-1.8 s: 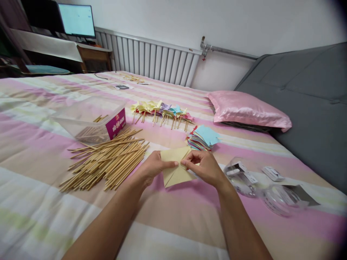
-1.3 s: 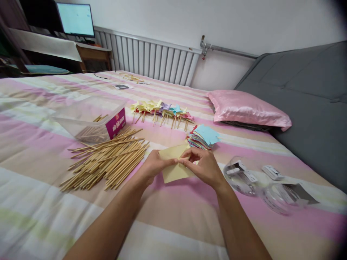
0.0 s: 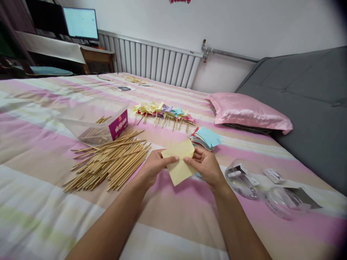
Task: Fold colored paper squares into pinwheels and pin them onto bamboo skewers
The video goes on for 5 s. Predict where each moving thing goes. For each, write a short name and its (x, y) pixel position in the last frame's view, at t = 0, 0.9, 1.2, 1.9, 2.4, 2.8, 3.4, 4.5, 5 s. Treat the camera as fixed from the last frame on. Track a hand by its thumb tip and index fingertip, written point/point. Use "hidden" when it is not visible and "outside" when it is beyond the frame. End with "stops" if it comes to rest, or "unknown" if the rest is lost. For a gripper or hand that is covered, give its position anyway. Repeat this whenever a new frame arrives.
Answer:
yellow paper square pinwheel: (180, 161) (179, 165) (178, 166) (172, 156) (172, 150) (172, 152) (176, 154) (177, 156) (180, 159)
left hand: (181, 157)/(181, 155) (184, 163)/(180, 163) (183, 162)/(180, 162) (171, 151)/(172, 149) (176, 152)/(174, 150) (175, 152)/(174, 152) (180, 153)/(178, 156) (179, 153)/(180, 153) (183, 157)/(183, 156)
right hand: (184, 158)/(183, 150) (181, 162)/(181, 157) (180, 161)/(181, 157) (180, 168)/(175, 165) (178, 157)/(177, 161) (178, 156)/(178, 161) (180, 154)/(180, 160) (179, 153)/(193, 140) (182, 153)/(192, 139)

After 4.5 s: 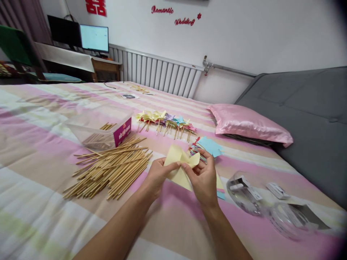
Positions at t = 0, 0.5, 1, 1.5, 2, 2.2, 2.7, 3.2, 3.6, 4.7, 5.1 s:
yellow paper square pinwheel: (181, 165) (183, 168) (183, 170) (183, 170) (173, 160) (172, 159) (175, 159) (178, 160) (179, 160) (181, 160) (187, 165)
left hand: (183, 162)/(183, 162) (187, 167)/(186, 165) (187, 167)/(186, 164) (185, 166)/(184, 163) (176, 159)/(173, 155) (172, 155)/(170, 151) (177, 157)/(176, 153) (180, 158)/(179, 156) (184, 160)/(182, 158) (184, 160)/(183, 158) (185, 163)/(185, 166)
right hand: (183, 162)/(197, 150) (186, 162)/(195, 149) (186, 165)/(191, 150) (194, 159)/(196, 153) (201, 159)/(203, 154) (184, 176)/(179, 166) (180, 169)/(178, 171) (184, 162)/(185, 167) (185, 161)/(187, 167) (183, 162)/(184, 161) (189, 163)/(187, 162)

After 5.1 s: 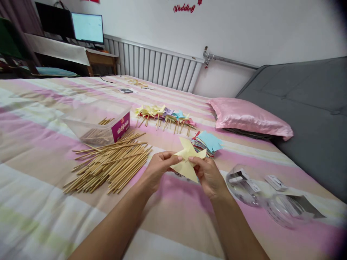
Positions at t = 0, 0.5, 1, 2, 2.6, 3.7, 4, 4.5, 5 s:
yellow paper square pinwheel: (186, 160) (186, 165) (184, 164) (174, 155) (175, 152) (178, 149) (178, 149) (177, 150) (164, 146)
left hand: (184, 158)/(184, 160) (189, 165)/(184, 170) (186, 164)/(183, 166) (175, 155)/(173, 158) (175, 154)/(172, 158) (181, 154)/(180, 159) (181, 156)/(181, 162) (178, 154)/(177, 159) (165, 149)/(165, 154)
right hand: (188, 157)/(187, 156) (185, 164)/(183, 164) (186, 162)/(184, 159) (191, 163)/(189, 158) (173, 168)/(172, 167) (183, 156)/(181, 161) (182, 156)/(181, 161) (180, 157)/(178, 162) (183, 167)/(182, 164)

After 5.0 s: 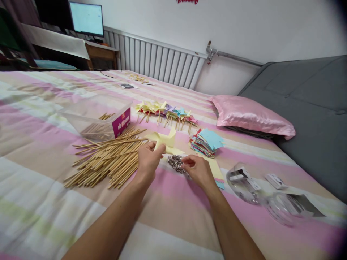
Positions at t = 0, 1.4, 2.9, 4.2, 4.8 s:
yellow paper square pinwheel: (165, 142) (170, 145) (174, 146) (181, 147) (183, 147)
silver thumbtack: hidden (177, 168) (194, 152) (184, 153) (184, 154)
left hand: (166, 145)/(166, 150) (170, 146)/(171, 150) (174, 147)/(174, 151) (186, 153)/(181, 160) (186, 153)/(181, 161)
right hand: (183, 164)/(182, 161) (181, 169)/(176, 170) (194, 149)/(195, 151) (188, 156)/(185, 156) (185, 156)/(185, 155)

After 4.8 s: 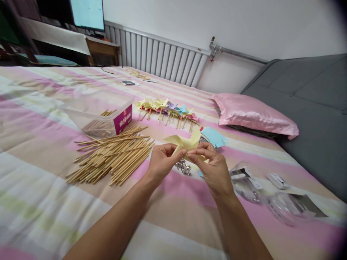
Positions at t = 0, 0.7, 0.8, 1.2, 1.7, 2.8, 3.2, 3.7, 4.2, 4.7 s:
left hand: (189, 151)/(183, 159) (190, 152)/(185, 160) (190, 152)/(183, 161) (188, 151)/(186, 155) stops
right hand: (188, 153)/(187, 152) (189, 151)/(188, 153) (189, 151)/(188, 153) (190, 150)/(196, 144) (189, 151)/(185, 146) (189, 150)/(186, 146) (190, 150)/(186, 147) (189, 151)/(186, 142) (190, 150)/(187, 144) (190, 150)/(186, 146)

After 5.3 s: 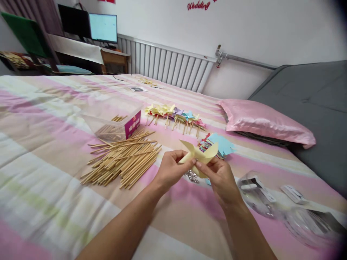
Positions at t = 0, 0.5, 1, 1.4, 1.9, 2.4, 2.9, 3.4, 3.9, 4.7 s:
yellow paper square pinwheel: (198, 157) (204, 155) (201, 155) (201, 155) (222, 152) (229, 165) (238, 181) (245, 186) (217, 179) (214, 169)
bamboo skewer: hidden hidden hidden (141, 139) (186, 148) (207, 162) (215, 171) (218, 172) (193, 151) (195, 158)
left hand: (201, 160)/(195, 163) (194, 157)/(192, 155) (147, 145)/(151, 146) (144, 143)/(145, 144) (190, 149)/(190, 150) (215, 166)/(214, 161) (220, 175)/(222, 172) (221, 178)/(225, 173) (192, 155)/(195, 152) (198, 160)/(201, 159)
right hand: (196, 162)/(193, 155) (198, 158)/(197, 151) (200, 158)/(197, 152) (200, 158)/(196, 152) (217, 157)/(211, 152) (230, 159)/(221, 165) (249, 172)/(232, 180) (251, 182)/(235, 184) (221, 173)/(219, 173) (225, 163)/(220, 163)

